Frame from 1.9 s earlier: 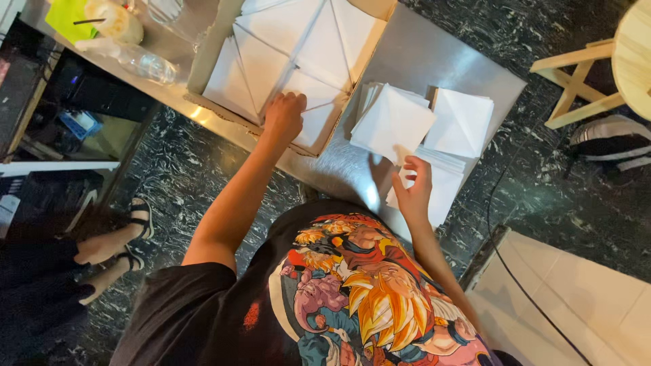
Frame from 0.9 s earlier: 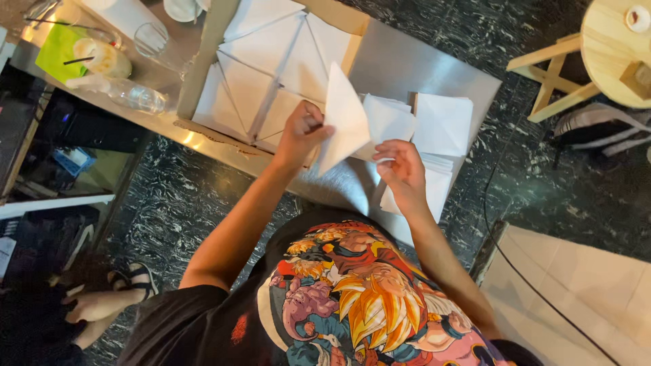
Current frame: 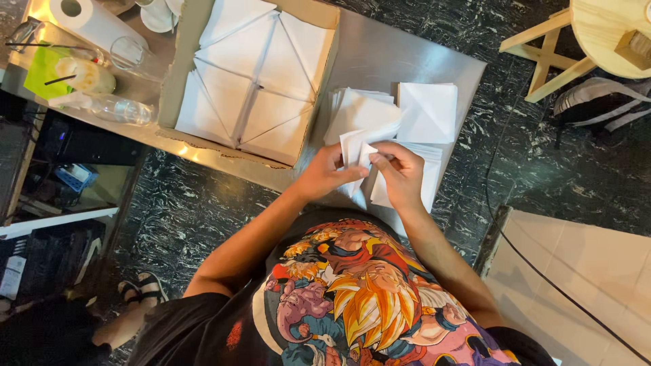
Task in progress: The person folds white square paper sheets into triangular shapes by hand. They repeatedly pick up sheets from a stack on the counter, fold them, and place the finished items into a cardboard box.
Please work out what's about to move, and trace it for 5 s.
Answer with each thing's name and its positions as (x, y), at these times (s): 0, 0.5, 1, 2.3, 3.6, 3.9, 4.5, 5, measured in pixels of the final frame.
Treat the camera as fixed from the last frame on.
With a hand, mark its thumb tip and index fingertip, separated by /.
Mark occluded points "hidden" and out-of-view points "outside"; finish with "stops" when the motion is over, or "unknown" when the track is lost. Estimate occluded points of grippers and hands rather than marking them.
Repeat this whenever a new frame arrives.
white paper napkin: (364, 142) (364, 126) (372, 137) (366, 156) (361, 113) stops
white paper napkin: (270, 112) (270, 112) (270, 112) (270, 112) (284, 115) (307, 113) (352, 151) (372, 149)
left hand: (366, 174)/(366, 160) (326, 130)/(335, 127) (348, 146)/(348, 143) (332, 162)/(326, 162) (274, 118)/(270, 114) (300, 124)/(291, 117) (347, 160)/(361, 143) (369, 168)/(367, 171)
right hand: (370, 154)/(372, 149) (403, 145)/(407, 145) (398, 146)/(401, 146) (389, 167)/(402, 149) (379, 166)/(386, 152) (344, 157)/(354, 133) (360, 154)/(364, 148) (378, 152)/(376, 149)

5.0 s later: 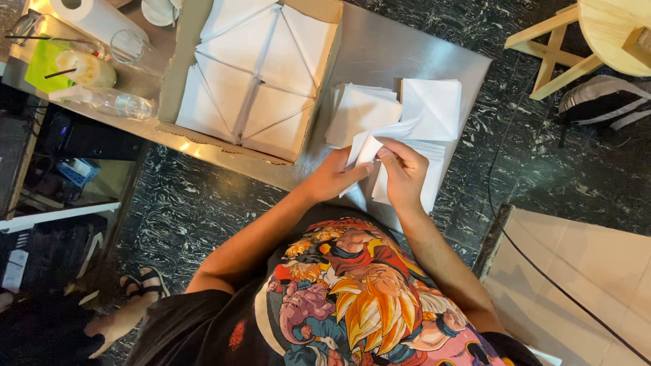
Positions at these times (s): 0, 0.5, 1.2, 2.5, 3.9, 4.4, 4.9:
white paper napkin: (374, 143) (366, 138) (378, 144) (355, 112) stops
white paper napkin: (273, 107) (273, 107) (273, 107) (279, 103) (339, 123) (367, 137) (378, 130)
left hand: (371, 164)/(369, 166) (341, 140)/(349, 135) (338, 155)/(338, 153) (281, 131)/(282, 123) (329, 128)/(321, 121) (353, 147)/(364, 128) (370, 165)/(369, 141)
right hand: (381, 147)/(378, 144) (400, 149)/(399, 147) (399, 158)/(410, 143) (391, 164)/(396, 152) (359, 149)/(362, 134) (372, 150)/(374, 144) (375, 148)/(373, 149)

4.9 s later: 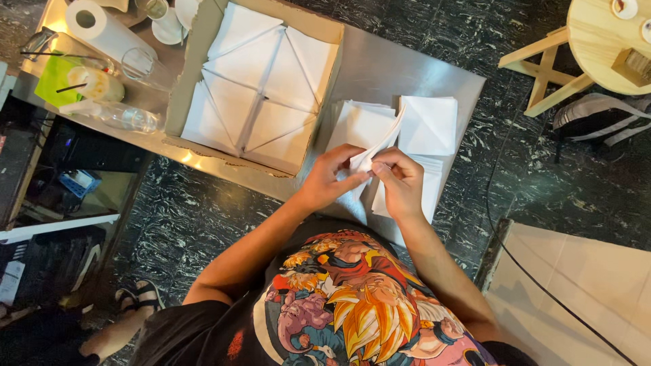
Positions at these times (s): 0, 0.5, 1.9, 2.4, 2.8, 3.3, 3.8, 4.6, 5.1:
white paper napkin: (378, 145) (352, 137) stops
white paper napkin: (275, 119) (275, 119) (275, 119) (275, 119) (269, 120) (285, 129) (322, 159) (328, 155) (325, 170)
left hand: (370, 178)/(370, 155) (312, 132)/(316, 134) (281, 134)/(282, 122) (277, 136)/(274, 131) (273, 122)/(273, 118) (293, 136)/(289, 126) (331, 159)/(327, 151) (318, 152)/(317, 137) (348, 164)/(348, 153)
right hand: (375, 162)/(373, 163) (395, 155)/(406, 155) (368, 176)/(369, 167) (363, 173)/(361, 165) (363, 174)/(361, 167) (357, 161)/(359, 149) (347, 166)/(352, 160) (385, 155)/(391, 152) (359, 159)/(367, 153)

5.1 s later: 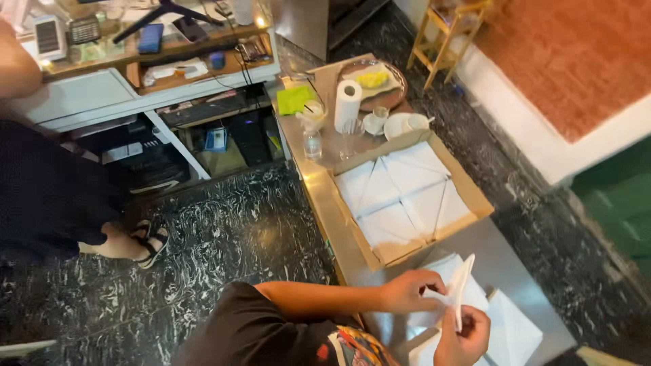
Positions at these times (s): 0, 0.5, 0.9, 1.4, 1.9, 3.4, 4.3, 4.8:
white paper napkin: (457, 290) (462, 308) (475, 315) (508, 315) (576, 301) (493, 282) (545, 273) (545, 273)
white paper napkin: (384, 226) (384, 226) (384, 226) (384, 226) (384, 226) (384, 226) (403, 230) (440, 261)
left hand: (438, 303)/(444, 296) (438, 309)/(444, 292) (440, 298)/(445, 311) (462, 331)/(470, 321) (465, 295)/(457, 286) (412, 301)/(417, 282) (386, 244)/(389, 240) (431, 259)/(426, 246)
right hand: (450, 309)/(460, 311) (451, 322)/(462, 316) (456, 324)/(472, 320) (470, 332)/(487, 335) (464, 298)/(488, 299) (471, 311)/(474, 300) (461, 342)/(470, 336) (440, 299)/(467, 287)

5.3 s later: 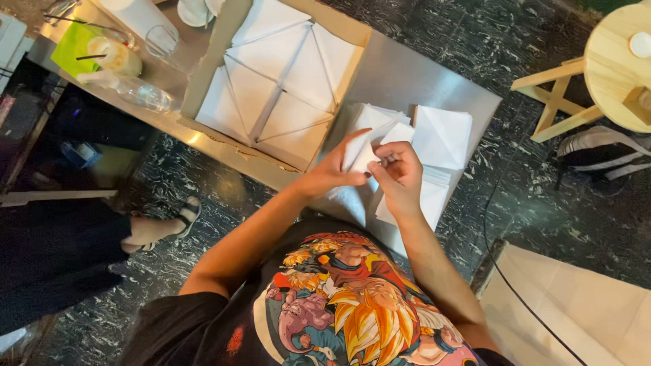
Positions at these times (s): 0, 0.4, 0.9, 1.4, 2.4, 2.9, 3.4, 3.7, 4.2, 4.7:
white paper napkin: (374, 150) (367, 155) (365, 145) (372, 135) (372, 135) (372, 135) (372, 135) (372, 135) (372, 135) hidden
white paper napkin: (288, 114) (288, 114) (288, 114) (288, 114) (285, 109) (304, 111) (357, 141) (402, 147) (396, 144) (376, 144)
left hand: (370, 179)/(372, 130) (337, 151)/(344, 149) (334, 162)/(334, 161) (303, 138)/(303, 129) (294, 140)/(295, 135) (301, 110)/(295, 101) (345, 145)/(349, 138) (374, 180)/(383, 151) (343, 142)/(346, 147) (338, 161)/(342, 164)
right hand: (370, 162)/(380, 155) (408, 177)/(417, 173) (403, 150)/(408, 143) (418, 158)/(419, 151) (378, 170)/(377, 164) (361, 161)/(366, 149) (366, 159)/(378, 152) (377, 164)/(388, 159) (411, 166)/(423, 158) (413, 144)/(419, 139)

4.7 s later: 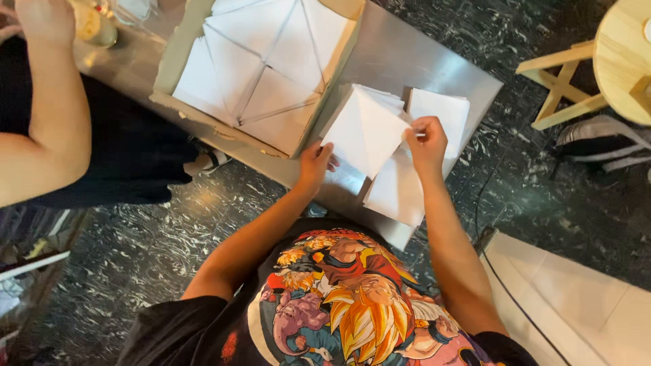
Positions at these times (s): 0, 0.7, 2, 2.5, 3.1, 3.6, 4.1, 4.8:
white paper napkin: (365, 132) (324, 118) (324, 118) (324, 118) hidden hidden hidden hidden
white paper napkin: (275, 93) (277, 96) (319, 145) (350, 149) (352, 128) (358, 128) stops
white paper napkin: hidden hidden (266, 95) (266, 95) (266, 95) (291, 90) (302, 98) (354, 156)
left hand: (330, 145)/(334, 147) (278, 122)/(279, 110) (322, 146)/(348, 134) (331, 142)/(335, 144) (335, 161)/(335, 168) (282, 107)/(285, 92) (295, 100)/(286, 81) (340, 148)/(363, 140)
right hand: (408, 130)/(414, 125) (401, 160)/(407, 151) (347, 148)/(354, 140) (394, 164)/(397, 160) (395, 115)/(399, 111) (393, 169)/(395, 163) (388, 167)/(391, 160) (356, 160)/(366, 153)

